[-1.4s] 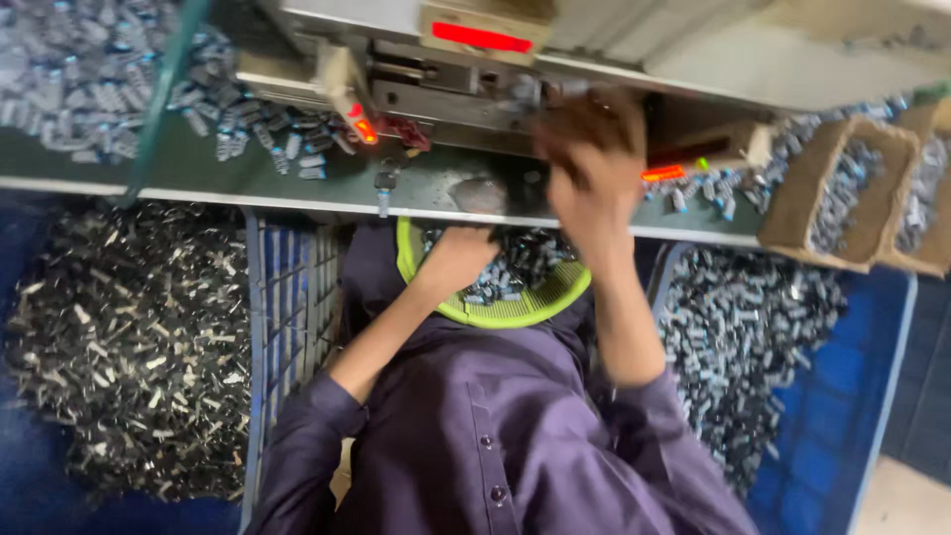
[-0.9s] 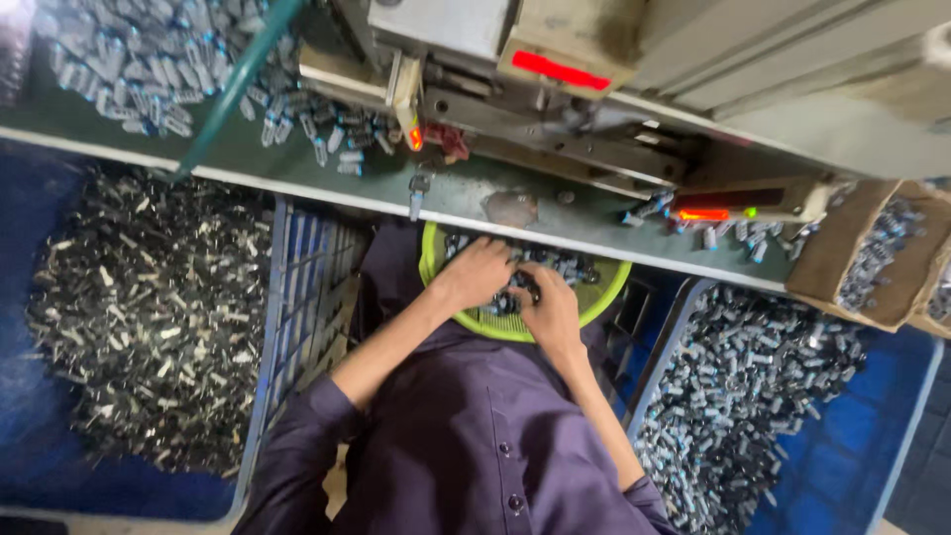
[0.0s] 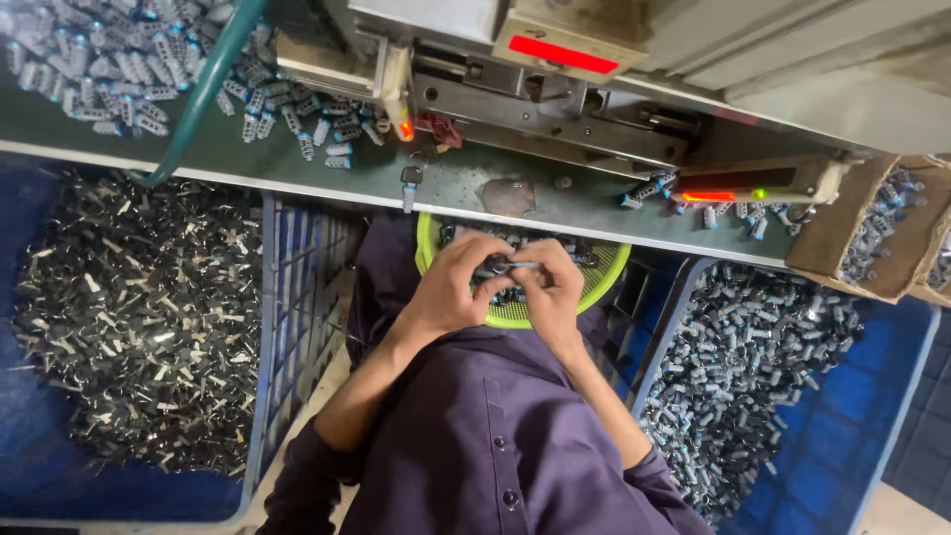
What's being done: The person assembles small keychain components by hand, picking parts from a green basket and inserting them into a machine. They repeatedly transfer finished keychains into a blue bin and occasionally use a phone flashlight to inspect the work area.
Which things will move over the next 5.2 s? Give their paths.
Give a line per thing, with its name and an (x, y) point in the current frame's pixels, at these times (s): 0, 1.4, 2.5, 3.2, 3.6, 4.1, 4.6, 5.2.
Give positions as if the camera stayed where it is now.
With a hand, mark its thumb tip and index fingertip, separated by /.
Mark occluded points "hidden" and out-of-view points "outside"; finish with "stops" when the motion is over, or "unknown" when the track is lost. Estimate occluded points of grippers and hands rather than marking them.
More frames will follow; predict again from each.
grey lock cylinder with blue ring: (522, 266) (570, 82) hidden hidden hidden hidden hidden hidden
grey lock cylinder with blue ring: hidden (488, 275) (502, 277) (537, 95) (535, 98) (534, 100) hidden hidden
grey lock cylinder with blue ring: hidden hidden hidden hidden hidden (492, 274) (521, 266) (569, 284)
left hand: (505, 281)/(503, 255) (490, 286)/(491, 268) (497, 294)/(496, 286) (468, 278)/(466, 267) (477, 264)/(472, 247) (467, 282)/(483, 265) (490, 272)/(498, 269) (560, 305)/(561, 297)
right hand: (514, 270)/(515, 258) (574, 79)/(581, 78) (498, 281)/(516, 275) (571, 106)/(567, 88) (572, 115)/(558, 97) (510, 277)/(507, 264) (513, 274)/(525, 256) (569, 285)/(586, 278)

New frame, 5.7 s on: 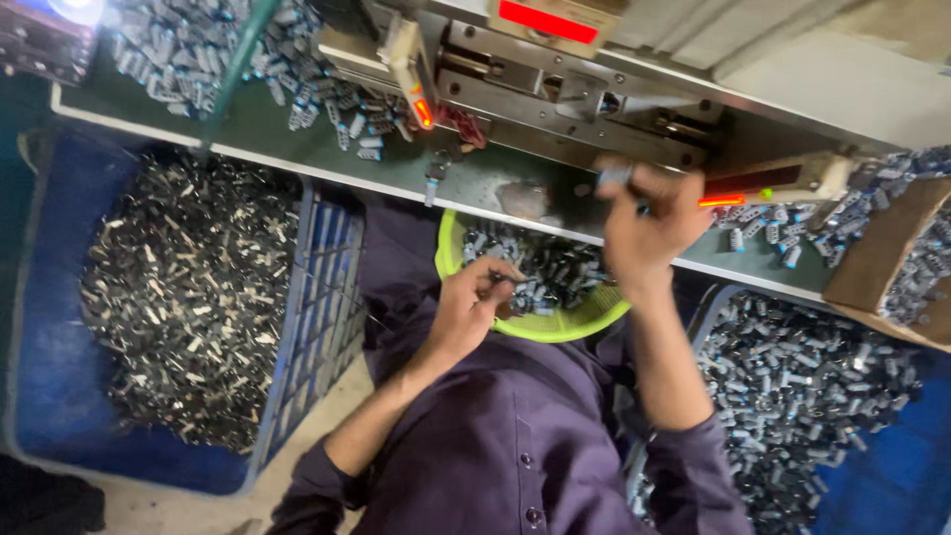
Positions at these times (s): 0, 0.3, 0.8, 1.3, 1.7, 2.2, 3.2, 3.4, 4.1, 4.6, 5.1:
grey lock cylinder with blue ring: (615, 177) (609, 95) (577, 102) hidden hidden hidden hidden hidden hidden hidden hidden
grey lock cylinder with blue ring: hidden hidden hidden (494, 298) (505, 304) (527, 295) (623, 111) (631, 115) stops
black-headed key: hidden hidden hidden (472, 275) (473, 297) hidden hidden hidden hidden hidden hidden
left hand: (512, 285)/(517, 284) (486, 293)/(488, 304) (486, 290)/(483, 292) (484, 286)/(481, 269) (475, 289)/(487, 281) (233, 279)/(245, 276) (98, 56)/(39, 30) (115, 59)/(56, 32) unknown
right hand: (621, 180)/(645, 176) (631, 95)/(628, 93) (609, 153)/(591, 145) (509, 299)/(507, 289) (504, 299)/(520, 288) (519, 278)/(534, 273) (610, 117)/(602, 115) (612, 119)/(613, 110) (483, 275)/(485, 265) (498, 304)/(502, 276) (498, 302)/(508, 278)

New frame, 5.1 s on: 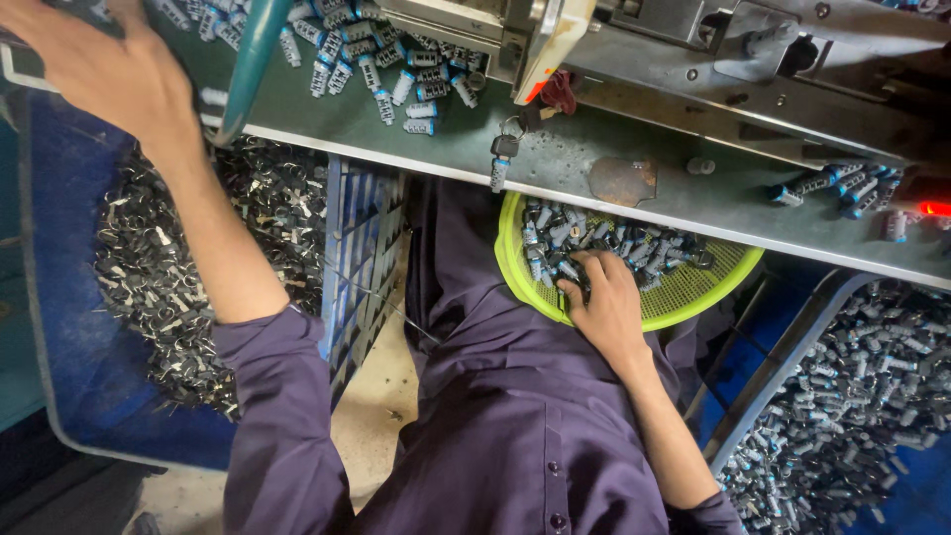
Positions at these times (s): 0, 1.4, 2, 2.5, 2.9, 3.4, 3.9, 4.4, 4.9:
grey lock cylinder with blue ring: hidden (598, 276) (625, 286) (587, 290) (646, 243) (808, 138) (762, 29) (760, 55) hidden
grey lock cylinder with blue ring: hidden hidden hidden hidden hidden hidden hidden (549, 278) (572, 279)
black-headed key: hidden hidden hidden (555, 287) (545, 296) (523, 310) hidden hidden hidden
left hand: outside outside (384, 261)/(352, 231) (576, 293)/(576, 280) (559, 297)/(554, 283) (510, 286)/(528, 296) (534, 285)/(537, 299) (561, 300)/(545, 287) (544, 317)/(569, 304)
right hand: (563, 283)/(576, 256) (588, 273)/(593, 262) (617, 278)/(627, 281) (587, 290)/(621, 285) (689, 224)/(703, 227) (786, 141)/(862, 112) (785, 19)/(794, 35) (566, 291)/(566, 280) (578, 280)/(593, 269)

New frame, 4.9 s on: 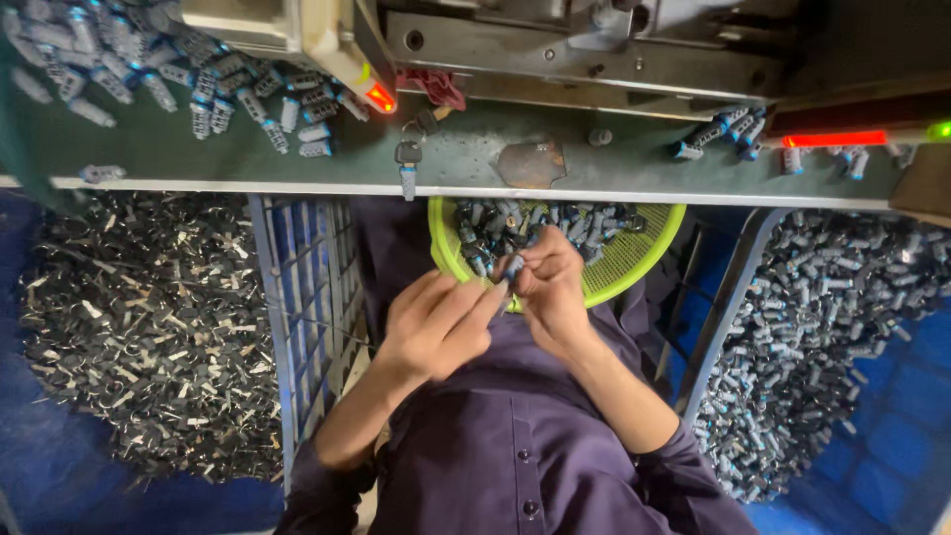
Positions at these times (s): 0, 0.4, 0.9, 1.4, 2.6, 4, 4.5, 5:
grey lock cylinder with blue ring: (513, 267) (625, 126) (592, 7) (562, 28) hidden hidden hidden hidden
grey lock cylinder with blue ring: hidden hidden hidden hidden (538, 273) (617, 194) (569, 6) (581, 21)
grey lock cylinder with blue ring: hidden hidden hidden hidden hidden hidden (490, 285) (516, 288)
left hand: (477, 310)/(493, 293) (432, 324)/(439, 302) (501, 235)/(511, 218) (497, 234)/(508, 214) (531, 282)/(531, 257) (478, 285)/(484, 274) (445, 296)/(456, 319) (494, 297)/(482, 279)
right hand: (515, 267)/(529, 254) (615, 140)/(656, 133) (626, 12)/(626, 9) (575, 250)/(561, 241) (540, 280)/(549, 270) (611, 195)/(638, 173) (621, 26)/(603, 11) (512, 292)/(502, 273)

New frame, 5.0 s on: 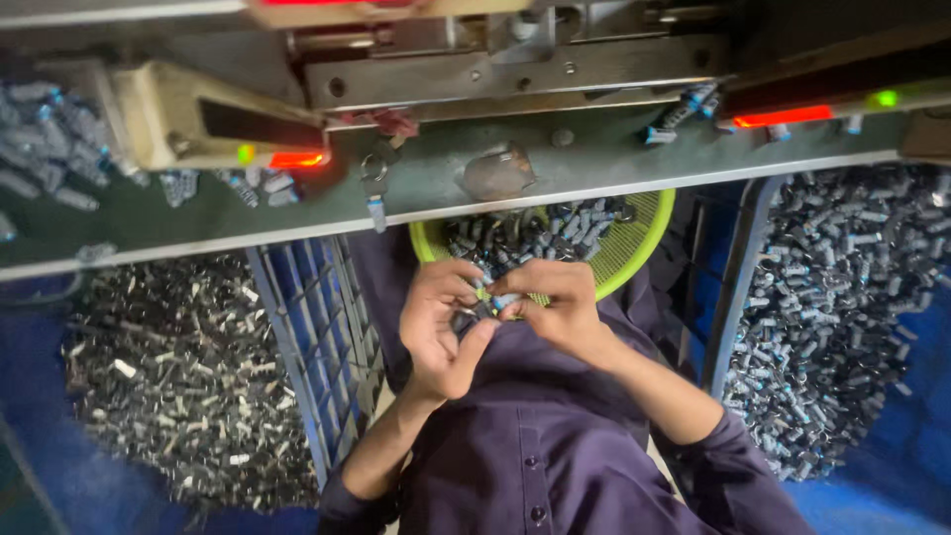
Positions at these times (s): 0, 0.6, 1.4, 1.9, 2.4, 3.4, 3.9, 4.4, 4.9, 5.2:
grey lock cylinder with blue ring: (504, 300) (530, 262) (516, 22) (518, 24) (518, 24) hidden hidden hidden hidden hidden
grey lock cylinder with blue ring: hidden hidden hidden hidden (521, 271) (530, 248) (528, 29) (526, 27) hidden hidden
left hand: (481, 313)/(467, 296) (459, 365)/(449, 353) (526, 221)/(523, 214) (527, 232)/(529, 211) (494, 279)/(486, 259) (479, 304)/(497, 294) (492, 305)/(502, 306) (482, 313)/(483, 316) (477, 291)/(477, 278) (464, 310)/(474, 300)
right hand: (507, 302)/(493, 285) (526, 259)/(546, 252) (565, 20)/(543, 15) (559, 171)/(538, 122) (529, 274)/(536, 259) (533, 254)/(548, 236) (571, 25)/(553, 19) (506, 276)/(492, 245) (512, 280)/(525, 260) (509, 273)/(527, 248)

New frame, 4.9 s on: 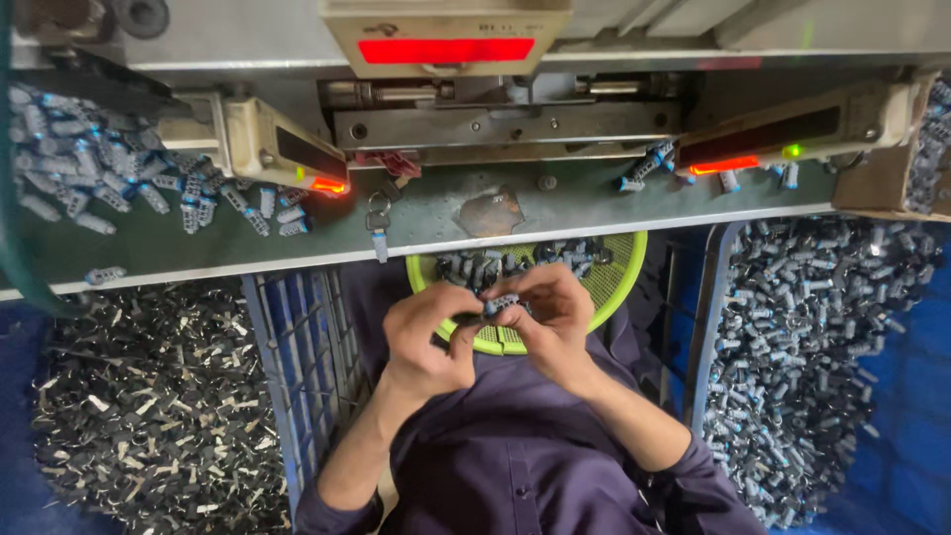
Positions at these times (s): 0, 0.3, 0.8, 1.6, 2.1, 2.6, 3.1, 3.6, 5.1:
grey lock cylinder with blue ring: (501, 305) (499, 298) (547, 68) (550, 69) hidden hidden hidden hidden hidden
black-headed key: (468, 318) (473, 317) (437, 338) hidden hidden hidden hidden hidden hidden
grey lock cylinder: (105, 275) (105, 275) (105, 275) hidden hidden (97, 250) hidden hidden hidden
left hand: (469, 322)/(470, 308) (457, 339)/(466, 328) (466, 327)/(459, 314) (130, 243)/(32, 237) (113, 214)/(51, 218) (126, 221)/(89, 215) (2, 204)/outside (87, 167)/(80, 176) (486, 324)/(484, 313)
right hand: (501, 313)/(513, 295) (497, 309)/(514, 286) (568, 76)/(568, 70) (530, 306)/(513, 304) (518, 320)/(499, 316) (512, 323)/(492, 321) (505, 314)/(488, 310) (500, 297)/(496, 284) (511, 319)/(527, 309)

